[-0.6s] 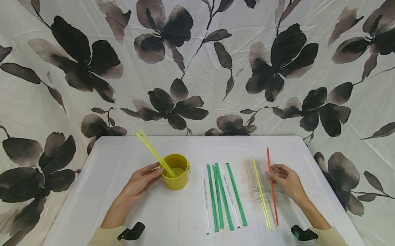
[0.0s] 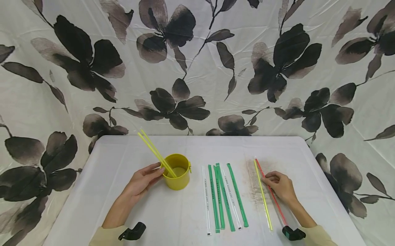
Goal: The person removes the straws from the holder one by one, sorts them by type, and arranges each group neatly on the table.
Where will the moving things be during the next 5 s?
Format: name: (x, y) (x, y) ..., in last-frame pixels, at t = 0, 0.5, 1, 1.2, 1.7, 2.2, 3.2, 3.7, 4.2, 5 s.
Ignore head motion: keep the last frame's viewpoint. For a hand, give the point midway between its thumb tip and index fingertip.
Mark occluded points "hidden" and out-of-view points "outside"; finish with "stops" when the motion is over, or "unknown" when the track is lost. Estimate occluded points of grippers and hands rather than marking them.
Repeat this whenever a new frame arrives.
right hand: (257, 177) (257, 177) (258, 173) (259, 169) (251, 157) (236, 148) (204, 139) (186, 142) (168, 148) (155, 155)

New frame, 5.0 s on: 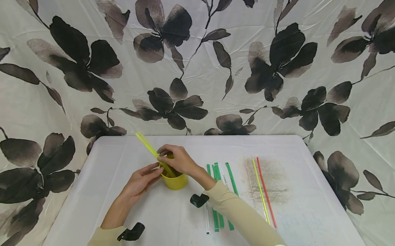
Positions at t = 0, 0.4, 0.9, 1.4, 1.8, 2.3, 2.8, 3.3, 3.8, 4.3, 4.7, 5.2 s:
yellow straw: (157, 153) (164, 149) (173, 139) (189, 124) (206, 122) (226, 131) (241, 139) (251, 150) (262, 165) (271, 179) (273, 184) (270, 191)
right hand: (153, 155) (159, 149) (167, 138) (184, 122) (200, 118) (220, 125) (235, 133) (245, 145) (256, 157) (263, 167) (264, 173) (261, 181)

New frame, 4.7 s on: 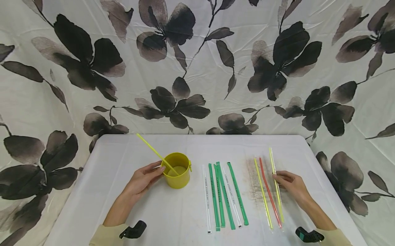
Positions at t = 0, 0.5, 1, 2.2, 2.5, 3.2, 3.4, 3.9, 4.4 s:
right hand: (267, 173) (263, 181) (263, 174) (247, 148) (239, 143) (216, 137) (209, 136) (193, 137) (176, 139)

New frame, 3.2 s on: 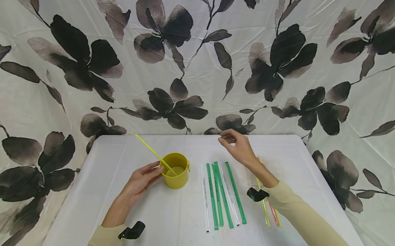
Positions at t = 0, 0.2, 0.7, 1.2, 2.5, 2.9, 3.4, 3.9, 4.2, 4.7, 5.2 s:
yellow straw: (156, 154) (156, 154) (156, 154) (156, 154) (155, 155) (164, 147) (174, 135) (191, 125) (201, 124) (220, 129) (235, 136)
right hand: (214, 138) (208, 136) (191, 138) (174, 140) (150, 155) (157, 146) (168, 131) (186, 120) (196, 118) (215, 123) (231, 129)

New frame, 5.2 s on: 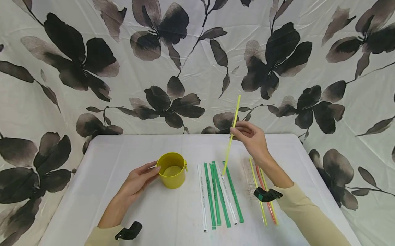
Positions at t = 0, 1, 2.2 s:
yellow straw: (232, 134) (261, 158) (274, 184)
right hand: (227, 127) (255, 148) (264, 171)

